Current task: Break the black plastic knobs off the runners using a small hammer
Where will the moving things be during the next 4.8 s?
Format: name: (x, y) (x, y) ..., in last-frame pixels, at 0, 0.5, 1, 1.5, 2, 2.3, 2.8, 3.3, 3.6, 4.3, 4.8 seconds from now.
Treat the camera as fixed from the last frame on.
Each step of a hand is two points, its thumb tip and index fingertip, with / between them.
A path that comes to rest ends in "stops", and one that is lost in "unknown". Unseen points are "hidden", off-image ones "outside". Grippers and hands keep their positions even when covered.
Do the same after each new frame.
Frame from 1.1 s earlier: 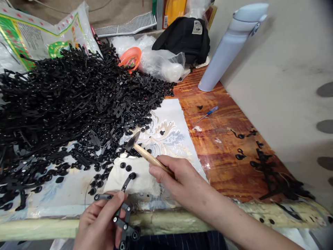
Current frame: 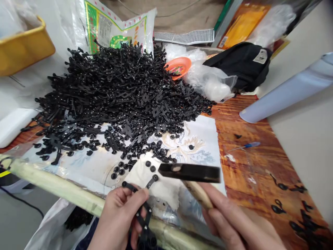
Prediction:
small wooden-handled hammer: (167, 165) (160, 164) (155, 161) (156, 162) (183, 181) (192, 191) (186, 184) (158, 162) (157, 160) (159, 161) (192, 186)
black plastic runner linkage with knobs: (143, 213) (144, 207) (142, 206) (147, 210) (144, 208) (144, 212) (143, 212) (145, 209) (142, 207) (146, 210) (144, 211)
left hand: (152, 185)/(149, 201) (156, 187)/(147, 197) (153, 190)/(145, 194) (158, 188)/(147, 199) (153, 187)/(146, 200) (151, 184)/(148, 202) (151, 184)/(146, 201) (157, 188)/(147, 198) (154, 188)/(147, 196) (156, 187)/(147, 197) (151, 184)/(146, 203)

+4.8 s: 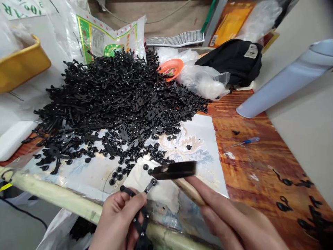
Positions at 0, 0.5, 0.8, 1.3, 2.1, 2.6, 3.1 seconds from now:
small wooden-handled hammer: (187, 188) (171, 195) (172, 195) (179, 177) stops
black plastic runner linkage with knobs: (141, 217) (142, 219) (142, 219) (139, 200) (144, 190) stops
left hand: (148, 188)/(144, 208) (147, 191)/(139, 212) (145, 189)/(138, 213) (141, 190)/(132, 209) (146, 178)/(130, 196) stops
right hand: (204, 211)/(183, 178) (194, 212)/(173, 182) (191, 214)/(173, 184) (185, 187)/(173, 172) (189, 190)/(172, 173) (187, 190)/(172, 174) (187, 192)/(172, 177)

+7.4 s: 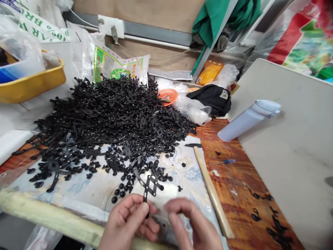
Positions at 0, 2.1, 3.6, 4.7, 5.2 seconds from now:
small wooden-handled hammer: (208, 182) (208, 182) (208, 179) (206, 206) (195, 218)
black plastic runner linkage with knobs: (149, 186) (140, 217) (142, 218) (160, 223) (158, 223)
left hand: (153, 203)/(149, 209) (141, 206)/(137, 218) (144, 205)/(138, 225) (165, 206)/(152, 219) (161, 205)/(152, 223)
right hand: (167, 209)/(167, 197) (160, 193)/(156, 199) (198, 168)/(204, 165) (209, 221)/(210, 239) (206, 241)/(191, 207)

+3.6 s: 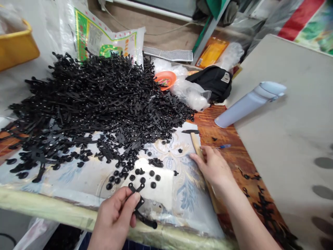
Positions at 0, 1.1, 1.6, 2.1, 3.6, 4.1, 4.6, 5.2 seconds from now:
small wooden-handled hammer: (203, 163) (202, 188) (192, 200) (187, 194) (181, 175) (192, 174) (194, 175) (195, 175)
black plastic runner linkage with knobs: (138, 203) (156, 206) (153, 206) (152, 206) (156, 210) (152, 191) (156, 189) (156, 189)
left hand: (140, 190)/(134, 209) (161, 190)/(148, 203) (157, 189)/(148, 206) (152, 189)/(143, 210) (161, 196)/(151, 212) (162, 182)/(152, 191) (164, 177)/(155, 191) (166, 181)/(153, 189)
right hand: (194, 153)/(199, 150) (204, 202)/(204, 217) (200, 219)/(188, 190) (201, 214)/(188, 184) (171, 189)/(173, 195) (194, 180)/(196, 197) (196, 183)/(195, 198) (197, 183)/(196, 198)

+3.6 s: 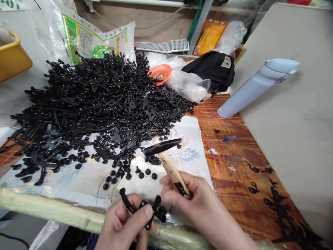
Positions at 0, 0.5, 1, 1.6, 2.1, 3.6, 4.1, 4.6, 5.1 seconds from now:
small wooden-handled hammer: (173, 172) (187, 171) (186, 172) (187, 172) (187, 170) (176, 183) (185, 174) (174, 172) (168, 165)
black plastic runner linkage with knobs: (147, 210) (145, 190) (148, 188) (149, 188) (146, 186) (144, 189) (145, 190) (157, 215) (136, 212)
left hand: (151, 195)/(144, 212) (155, 180)/(146, 190) (157, 175)/(149, 190) (159, 179)/(147, 188) (156, 178)/(148, 189) (152, 174)/(147, 187) (154, 179)/(147, 189) (156, 248)/(154, 214) (140, 189)/(136, 199)
right hand: (163, 188)/(167, 193) (190, 176)/(194, 195) (192, 179)/(192, 195) (193, 179)/(193, 195) (195, 179)/(192, 192) (193, 197)/(177, 171) (186, 186)/(174, 173) (153, 182)/(160, 186) (156, 177)/(154, 175)

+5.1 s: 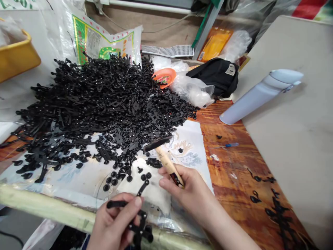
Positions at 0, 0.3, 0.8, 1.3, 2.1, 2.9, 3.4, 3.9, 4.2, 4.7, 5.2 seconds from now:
small wooden-handled hammer: (170, 169) (149, 169) (172, 167) (175, 169) (183, 168) (183, 190) (176, 194) (174, 193) (141, 170) (167, 166) (176, 172)
black plastic runner linkage with knobs: (137, 215) (133, 210) (136, 213) (144, 216) (136, 211) (144, 216) (143, 214) (136, 211) (129, 203) (137, 211) (142, 211)
left hand: (143, 193)/(137, 202) (140, 187)/(135, 197) (143, 188)/(138, 196) (153, 192)/(145, 199) (142, 190)/(140, 195) (153, 193)/(144, 198) (151, 189)/(143, 201) (140, 193)/(135, 208) (135, 192)/(120, 211) (143, 197)/(135, 217) (149, 196)/(138, 217)
right hand: (158, 181)/(156, 179) (154, 183)/(150, 186) (170, 175)/(170, 185) (177, 178)/(182, 196) (186, 181)/(193, 198) (198, 208)/(182, 182) (194, 216)/(178, 185) (183, 204)/(170, 183) (150, 183)/(150, 188) (165, 177)/(168, 186) (182, 180)/(184, 199)

